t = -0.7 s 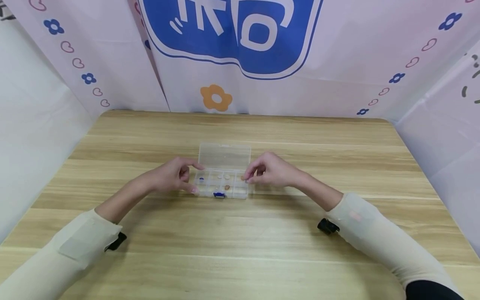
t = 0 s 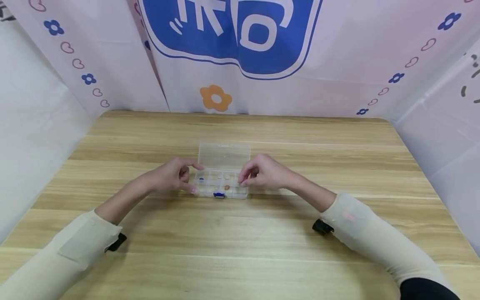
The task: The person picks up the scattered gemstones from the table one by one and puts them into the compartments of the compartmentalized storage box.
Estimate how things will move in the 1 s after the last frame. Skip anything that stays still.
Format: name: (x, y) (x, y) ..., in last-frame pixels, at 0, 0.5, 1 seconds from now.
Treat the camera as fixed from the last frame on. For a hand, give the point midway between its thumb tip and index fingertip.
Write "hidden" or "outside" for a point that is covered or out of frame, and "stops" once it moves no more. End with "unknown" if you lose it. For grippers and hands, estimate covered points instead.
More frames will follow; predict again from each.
small pale purple gemstone: (240, 184) (239, 195) (239, 195)
right hand: (235, 185) (242, 181) (271, 178)

